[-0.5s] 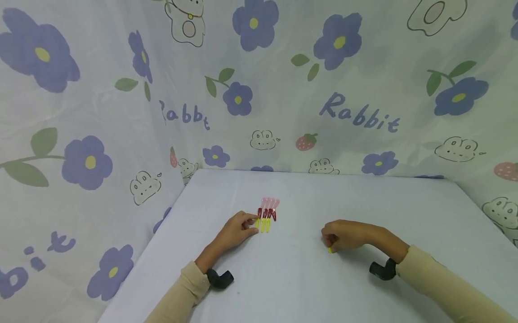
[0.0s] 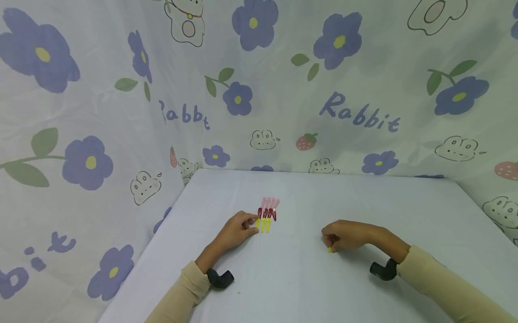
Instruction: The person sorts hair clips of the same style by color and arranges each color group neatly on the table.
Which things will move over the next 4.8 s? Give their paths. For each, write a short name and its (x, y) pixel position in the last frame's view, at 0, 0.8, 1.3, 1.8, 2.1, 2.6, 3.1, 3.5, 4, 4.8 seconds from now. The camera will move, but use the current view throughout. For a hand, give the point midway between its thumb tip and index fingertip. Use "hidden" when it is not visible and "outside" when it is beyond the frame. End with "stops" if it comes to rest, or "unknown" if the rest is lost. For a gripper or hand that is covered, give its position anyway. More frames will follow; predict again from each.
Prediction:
yellow hair clip: (332, 249) (326, 239) (322, 232) (318, 228) (314, 226) (306, 223) (302, 221) (297, 219) (286, 220) (278, 224)
right hand: (328, 252) (326, 243) (318, 236) (312, 234) (308, 232) (301, 230) (296, 226) (291, 224) (280, 226) (271, 228)

